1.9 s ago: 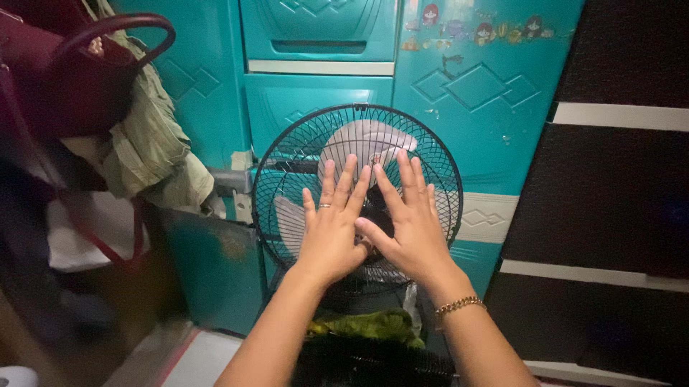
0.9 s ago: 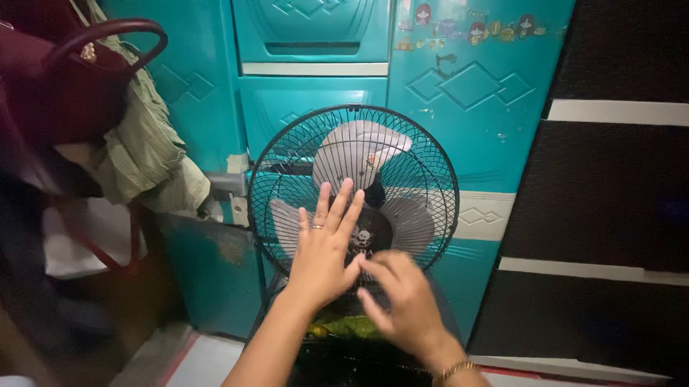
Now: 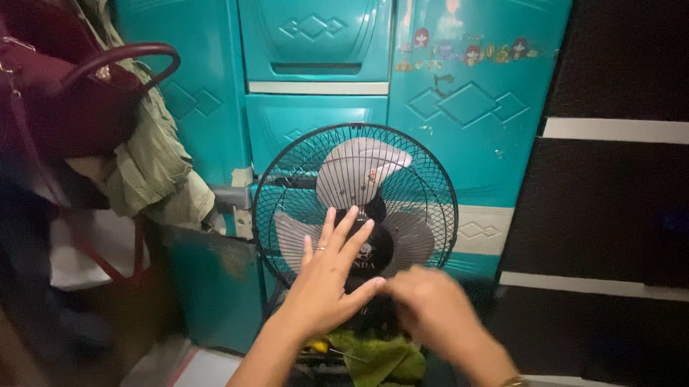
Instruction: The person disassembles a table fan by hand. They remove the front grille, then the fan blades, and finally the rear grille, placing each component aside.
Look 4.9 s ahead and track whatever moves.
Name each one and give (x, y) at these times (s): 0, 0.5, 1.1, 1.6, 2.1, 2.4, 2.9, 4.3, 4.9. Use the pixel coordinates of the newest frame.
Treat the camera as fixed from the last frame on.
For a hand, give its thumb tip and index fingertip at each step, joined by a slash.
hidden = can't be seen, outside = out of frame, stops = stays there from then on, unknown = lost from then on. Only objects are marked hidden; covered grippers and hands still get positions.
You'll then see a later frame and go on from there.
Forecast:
black bristle brush: (393, 314) (346, 185) (476, 200) (455, 317) (438, 317) (439, 321) hidden hidden (333, 357)
green cloth: (378, 359) (378, 359) (385, 350) (391, 341) (279, 356) (288, 360) (266, 361) (248, 346) (282, 326)
yellow-handled screwdriver: (324, 348) (324, 348) (324, 348) (324, 348) (324, 348) (324, 348) (324, 348) (324, 348) (378, 341)
left hand: (383, 285)/(372, 220) (366, 271)/(340, 230) (391, 356)/(402, 336) (374, 358)/(384, 344) (290, 372)/(286, 361) (290, 367)/(286, 357) (298, 376)/(295, 367) (310, 366)/(309, 359) (323, 332)/(326, 317)
right hand: (401, 305)/(380, 287) (427, 247)/(488, 191) (463, 245)/(475, 229) (453, 323)/(477, 321) (422, 324)/(459, 312) (421, 347)/(447, 322) (405, 361)/(404, 342) (357, 336)/(358, 329) (408, 353)/(409, 344)

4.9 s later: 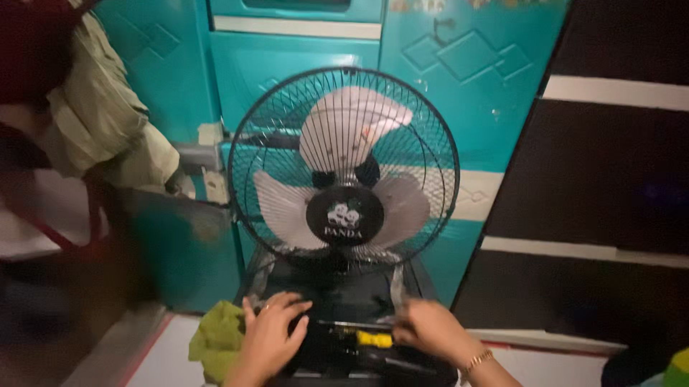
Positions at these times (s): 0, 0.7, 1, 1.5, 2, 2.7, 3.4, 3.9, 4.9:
round wire front grille with Panda badge: (344, 204) (344, 204) (344, 204) (344, 204) (344, 204) (359, 214) stops
black bristle brush: (318, 349) (336, 352) (312, 353) (310, 372) hidden hidden hidden hidden hidden
yellow-handled screwdriver: (371, 339) (359, 335) (354, 334) (350, 343) (367, 352) stops
left hand: (306, 319)/(310, 301) (334, 338)/(329, 312) (337, 343)/(324, 332) (328, 355)/(322, 342) (245, 251)/(236, 241) (272, 235)/(247, 237) (273, 239)/(246, 239) (268, 239)/(250, 245) (299, 244)/(259, 229)
right hand: (400, 337)/(401, 327) outside/(353, 334) (362, 358)/(358, 321) (388, 339)/(384, 327) (475, 247)/(462, 237) (466, 195)/(451, 200) (453, 192)/(438, 196) (464, 208)/(442, 204) (350, 288)/(346, 283)

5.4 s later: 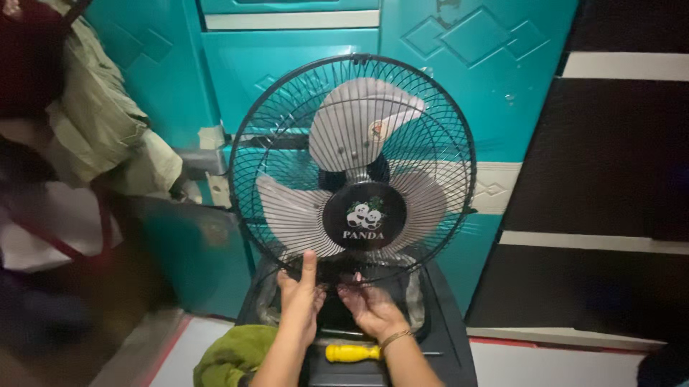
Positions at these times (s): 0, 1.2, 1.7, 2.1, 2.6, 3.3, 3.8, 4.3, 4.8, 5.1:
round wire front grille with Panda badge: (362, 205) (362, 205) (364, 205) (370, 204) (376, 202) (374, 208) (381, 208) (371, 207) stops
left hand: (310, 252)/(294, 261) (319, 274)/(354, 272) (306, 285)/(354, 281) (313, 286)/(357, 279) (337, 289)/(356, 278) (222, 257)/(223, 243) (231, 202)/(237, 224) (218, 183)/(211, 200) (224, 184)/(243, 197) (216, 178)/(228, 191)
right hand: (362, 282)/(355, 277) (397, 270)/(398, 262) (401, 273)/(402, 266) (408, 272)/(397, 264) (411, 272)/(396, 269) (444, 260)/(470, 247) (471, 192)/(464, 188) (465, 199)/(462, 212) (464, 206)/(466, 208) (451, 206)/(462, 200)

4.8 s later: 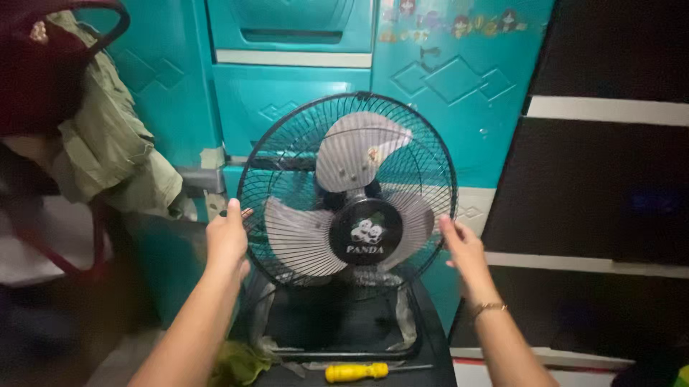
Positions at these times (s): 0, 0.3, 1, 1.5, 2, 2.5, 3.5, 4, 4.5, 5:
round wire front grille with Panda badge: (363, 221) (365, 221) (381, 191) (391, 201) (459, 199) (467, 244) (536, 251) (587, 330) (566, 376) outside
left hand: (232, 198)/(248, 211) (226, 194)/(234, 205) (243, 146)/(215, 127) (197, 191)/(207, 170) (188, 253)/(264, 209) (243, 324)/(241, 235) (430, 295)/(378, 234) (488, 351)/(462, 307) (503, 368)/(482, 324) outside/(512, 362)
right hand: (444, 220)/(446, 222) (433, 218)/(443, 215) (450, 183)/(471, 164) (488, 182)/(532, 140) outside outside outside outside outside outside

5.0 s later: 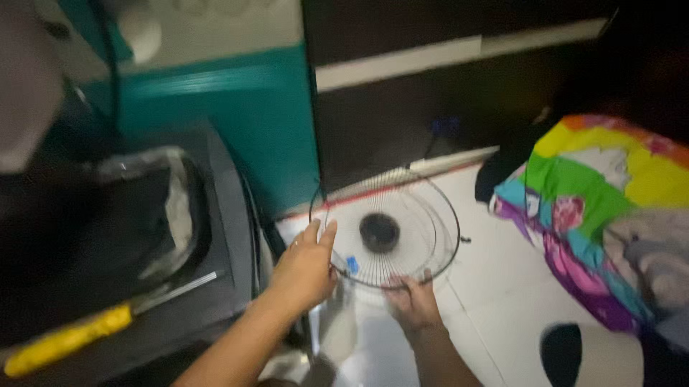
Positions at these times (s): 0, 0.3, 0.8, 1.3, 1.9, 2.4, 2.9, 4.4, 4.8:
round wire front grille with Panda badge: (380, 231) (374, 233) (310, 252) stops
grey three-blade fan propeller: (16, 91) (16, 91) (16, 91) (16, 91) (16, 91) (16, 91) hidden outside outside
left hand: (328, 273)/(331, 220) (334, 274)/(334, 219) (345, 275)/(337, 208) (88, 272)/outside unknown
right hand: (404, 280)/(425, 272) (395, 274)/(406, 266) (377, 240)/(417, 219) (133, 105)/outside unknown

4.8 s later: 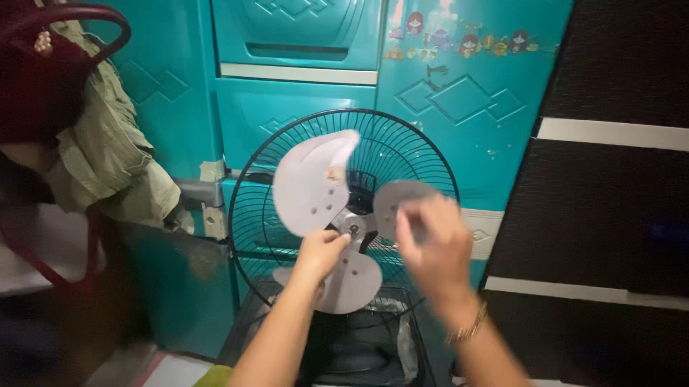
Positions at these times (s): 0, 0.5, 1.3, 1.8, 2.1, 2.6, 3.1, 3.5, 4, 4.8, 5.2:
grey three-blade fan propeller: (353, 228) (358, 236) (345, 230) (333, 226) (324, 224) stops
left hand: (349, 237)/(344, 243) (347, 241)/(362, 207) (333, 257)/(346, 214) (341, 268)/(328, 211) (322, 257)/(317, 209) (320, 244)/(322, 204) (310, 248)/(324, 205) (315, 257)/(322, 205) (316, 259)/(322, 203) stops
right hand: (404, 220)/(407, 217) (372, 241)/(360, 247) (363, 237)/(360, 238) (345, 229)/(344, 235) (336, 227)/(338, 233) (334, 229)/(329, 231) (330, 227)/(326, 231) (334, 224)/(331, 229) (334, 224)/(332, 227) (336, 227)/(334, 229) (332, 229)/(333, 235)

